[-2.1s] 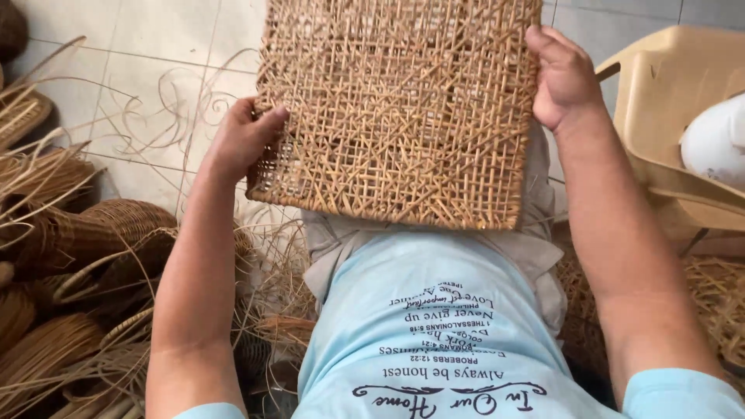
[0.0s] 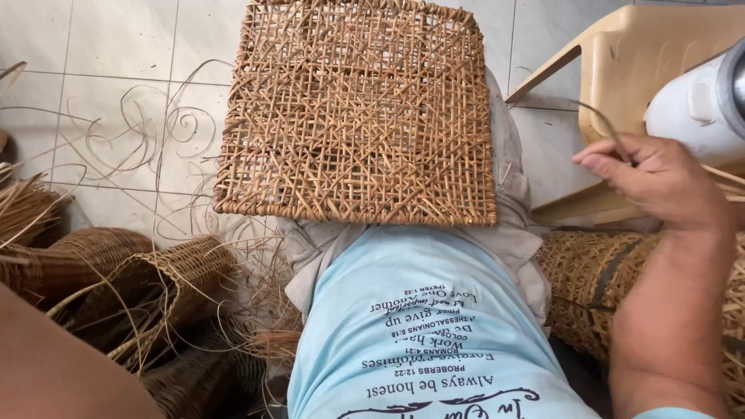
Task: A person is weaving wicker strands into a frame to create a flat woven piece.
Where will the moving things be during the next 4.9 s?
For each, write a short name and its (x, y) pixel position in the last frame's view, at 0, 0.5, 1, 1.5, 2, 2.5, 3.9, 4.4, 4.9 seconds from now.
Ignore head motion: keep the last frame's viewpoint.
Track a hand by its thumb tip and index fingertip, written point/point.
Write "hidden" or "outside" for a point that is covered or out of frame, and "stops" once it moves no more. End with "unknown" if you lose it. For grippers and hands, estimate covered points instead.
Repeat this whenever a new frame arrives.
long thin wicker strand: (594, 113) (360, 112) (398, 195) (409, 186) (426, 205) (314, 195) (293, 172) (430, 203) (500, 148)
right hand: (589, 163)/(579, 162) (492, 203)/(469, 217) (512, 204)/(506, 181) (547, 190)/(542, 172) (475, 224)/(452, 206) (442, 250)/(416, 229) (455, 227)/(446, 224) (556, 193)/(560, 182) (481, 217)/(467, 211)

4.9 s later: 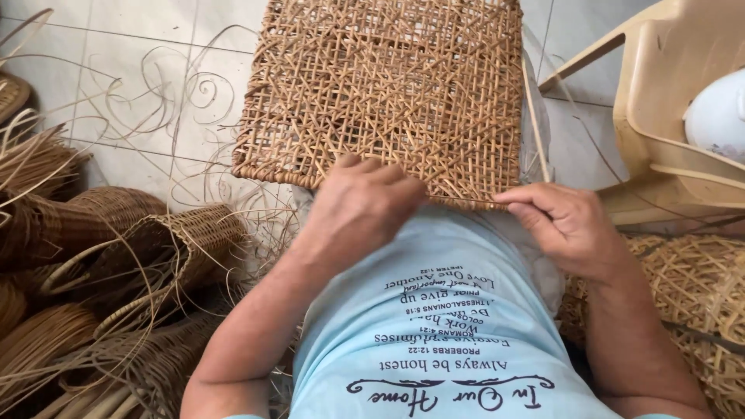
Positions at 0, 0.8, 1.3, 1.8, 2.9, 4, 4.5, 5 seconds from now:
square woven wicker panel: (384, 81) (384, 81) (384, 81) (384, 81) (387, 87) (327, 91) (316, 87) (310, 102)
long thin wicker strand: (538, 134) (564, 139) (547, 140) (536, 140) (530, 157) (546, 172) (493, 117) (479, 139)
left hand: (425, 203)/(415, 201) (474, 252)/(478, 229) (486, 256)/(488, 228) (485, 246)/(493, 229) (296, 139)/(238, 106) (159, 109)/(146, 112) (257, 157)/(256, 140) (255, 176)/(244, 158)
right hand: (507, 205)/(492, 199) (482, 224)/(475, 218) (473, 233)/(478, 228) (475, 229)/(487, 235) (514, 101)/(514, 109) (437, 138)/(438, 142) (419, 144)/(418, 152) (420, 175)/(417, 181)

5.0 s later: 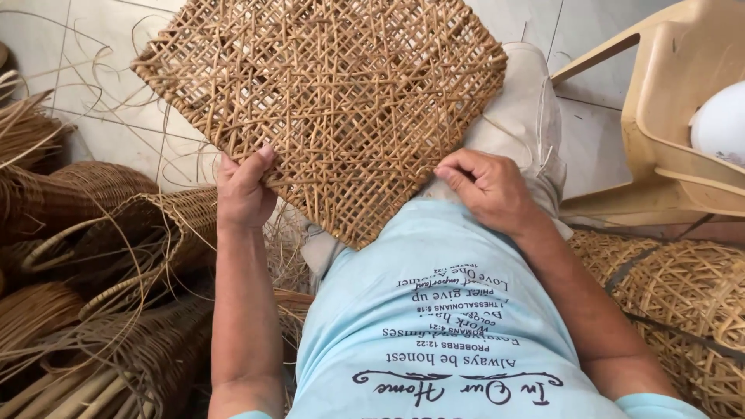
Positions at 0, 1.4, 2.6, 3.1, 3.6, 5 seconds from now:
long thin wicker strand: (506, 133) (507, 207) (317, 55) (142, 155) (657, 155) (486, 198)
left hand: (262, 158)/(251, 139) (404, 282)/(398, 249) (108, 169)/(118, 174) (143, 163)/(149, 167) (137, 166)/(145, 172) (382, 198)/(379, 199)
right hand: (441, 166)/(437, 173) (431, 262)/(407, 241) unknown

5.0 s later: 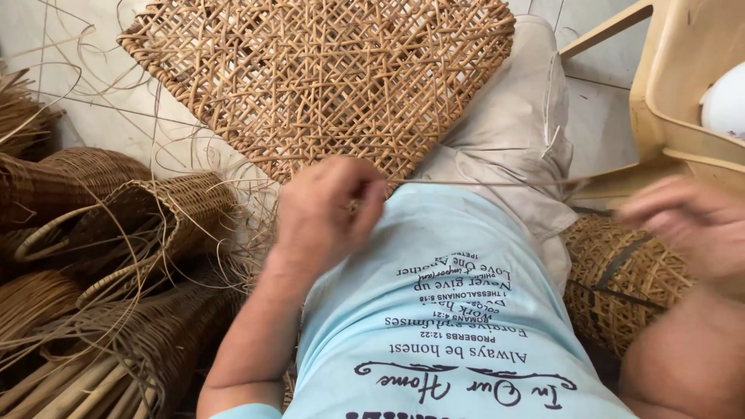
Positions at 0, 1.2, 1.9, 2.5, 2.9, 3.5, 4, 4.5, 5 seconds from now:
long thin wicker strand: (489, 183) (541, 166) (527, 168) (529, 167) (529, 167) (529, 167) (528, 166) (524, 167) (507, 162)
left hand: (378, 184)/(376, 185) (338, 179)/(322, 165) (322, 195)/(290, 157) (325, 190)/(301, 163) stops
right hand: (649, 218)/(629, 215) (452, 163)/(447, 155) (440, 160)/(434, 158) (441, 159)/(437, 157) (441, 157)/(437, 157) (441, 157)/(436, 156) (440, 158)/(434, 156) (437, 158)/(432, 157) (420, 158)/(418, 157)

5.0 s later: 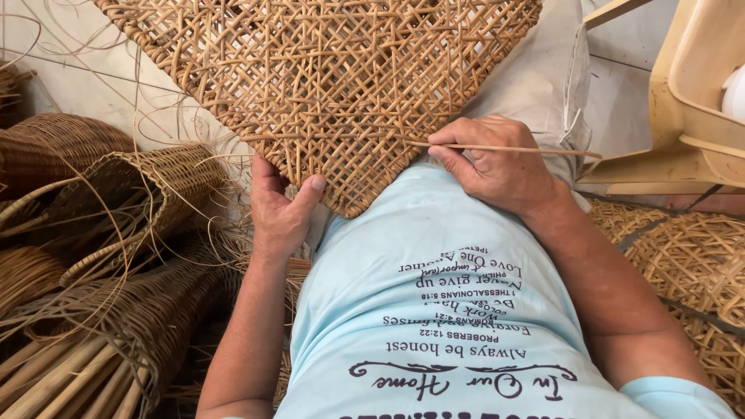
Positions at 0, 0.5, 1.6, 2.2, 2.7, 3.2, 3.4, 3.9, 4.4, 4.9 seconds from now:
long thin wicker strand: (530, 150) (515, 131) (523, 154) (539, 161) (562, 135) (555, 175) (552, 185) (531, 153) (567, 62) (545, 69)
left hand: (324, 178)/(294, 145) (322, 180)/(287, 137) (382, 176)/(381, 134) (382, 171)/(381, 137) (395, 176)/(415, 151) (405, 187)/(406, 165) (399, 185)/(402, 164) (414, 199)/(409, 144) (348, 172)/(336, 155) (351, 171)/(342, 155)
right hand: (431, 142)/(429, 141) (416, 139)/(416, 139) (412, 146)/(415, 148) (434, 153)/(428, 158) (445, 154)/(444, 140) (429, 172)/(429, 161) (425, 177)/(421, 169) (470, 165)/(457, 159) (435, 106)/(434, 113) (406, 86)/(407, 97)

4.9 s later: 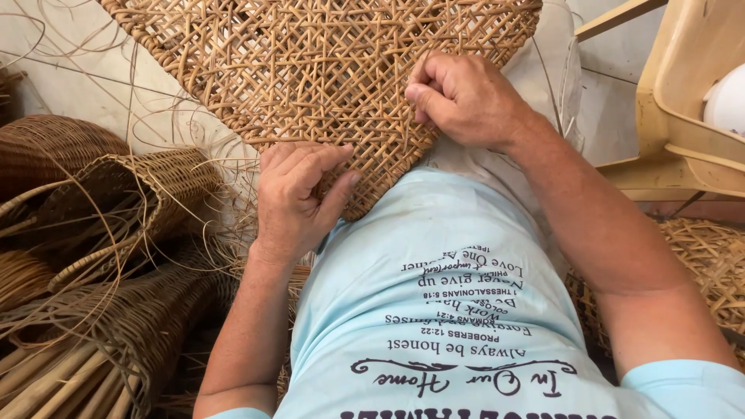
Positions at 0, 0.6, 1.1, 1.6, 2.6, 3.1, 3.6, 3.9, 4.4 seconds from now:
long thin wicker strand: (545, 76) (520, 176) (517, 193) (512, 197) (519, 180) (516, 155) (509, 106) (499, 190) (505, 191)
left hand: (358, 171)/(350, 155) (364, 173)/(355, 150) (377, 172)/(377, 156) (388, 171)/(386, 151) (386, 173)/(386, 149) (384, 174)/(375, 134) (389, 168)/(376, 133) (389, 169)/(377, 131) (390, 169)/(390, 137)
right hand: (411, 90)/(411, 101) (420, 171)/(413, 167) (449, 178)/(447, 177) (449, 185)/(449, 183) (441, 176)/(436, 171) (449, 154)/(450, 151) (421, 136)/(424, 134) (430, 169)/(433, 183) (444, 173)/(442, 182)

